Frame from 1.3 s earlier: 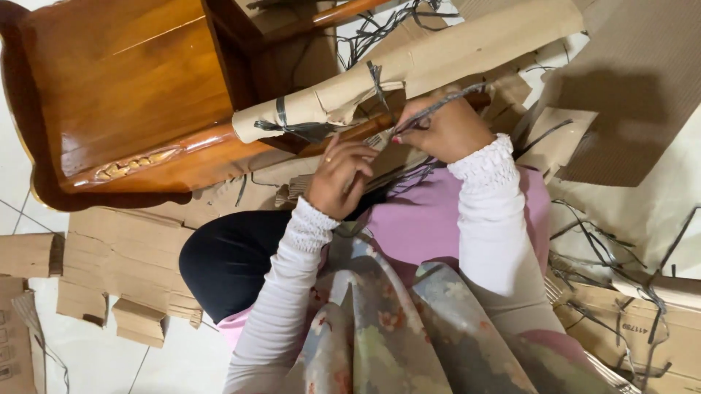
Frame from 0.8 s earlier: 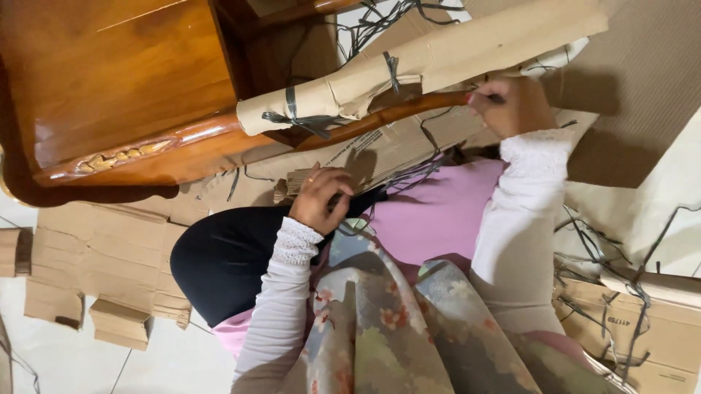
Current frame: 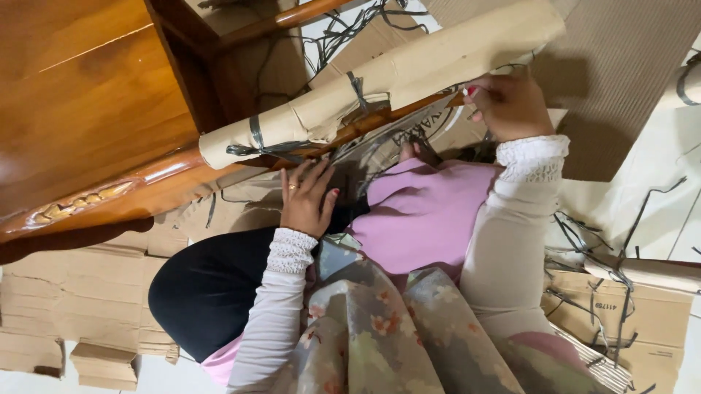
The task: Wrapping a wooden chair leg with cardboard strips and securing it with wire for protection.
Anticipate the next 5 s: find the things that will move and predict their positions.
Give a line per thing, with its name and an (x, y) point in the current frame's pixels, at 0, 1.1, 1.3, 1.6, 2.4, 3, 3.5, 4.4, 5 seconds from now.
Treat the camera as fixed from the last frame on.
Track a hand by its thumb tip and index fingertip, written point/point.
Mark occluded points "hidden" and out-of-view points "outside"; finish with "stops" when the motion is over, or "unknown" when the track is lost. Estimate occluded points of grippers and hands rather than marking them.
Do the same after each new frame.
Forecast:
black tying string: (422, 129) (383, 147) (381, 146) (398, 142) (404, 144) (419, 104) (412, 124) (396, 134) (390, 141)
long folded cardboard strip: (350, 153) (336, 174) (330, 172) (316, 171) (301, 178) (299, 170) stops
left hand: (335, 190)/(333, 167) (296, 208)/(315, 210) (310, 206)/(331, 207) (324, 210)/(346, 217) (287, 214)/(314, 205) (205, 203)/(219, 184) (239, 261)/(264, 253) (384, 212)/(368, 173) (431, 172)/(447, 173)
right hand: (476, 86)/(466, 91) (461, 84)/(466, 95) (469, 92)/(476, 84) (421, 139)/(433, 105) (424, 163)/(423, 138) (426, 193)/(438, 176) (442, 197)/(448, 165) (440, 210)/(425, 206) (456, 163)/(457, 165)

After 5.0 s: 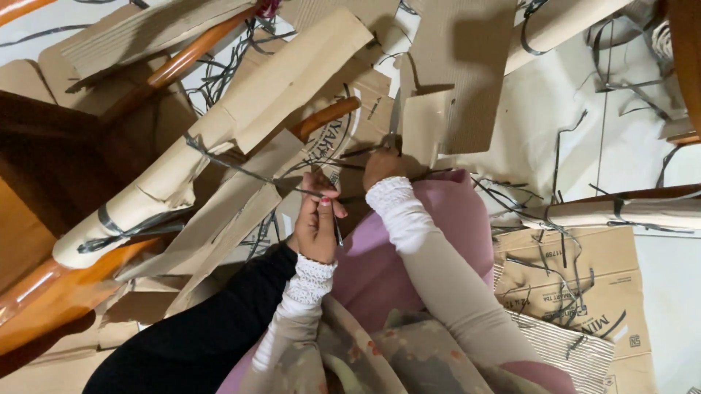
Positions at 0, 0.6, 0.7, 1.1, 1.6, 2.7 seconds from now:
black tying string: (268, 181) (266, 183) (265, 186) (252, 204) (239, 219) (246, 217)
metal scissors with black handles: (392, 134) (377, 141) (377, 139) (359, 164) (302, 177) (275, 170)
left hand: (320, 196)/(336, 192) (320, 211)/(334, 207) (315, 220)/(331, 215) (283, 256)/(299, 249) (275, 271)/(296, 266) (274, 274)/(296, 278)
right hand: (375, 165)/(377, 166) (358, 172)/(363, 175) (357, 172)/(364, 177) (360, 184)/(367, 175) (333, 226)/(337, 191) (270, 211)/(303, 183)

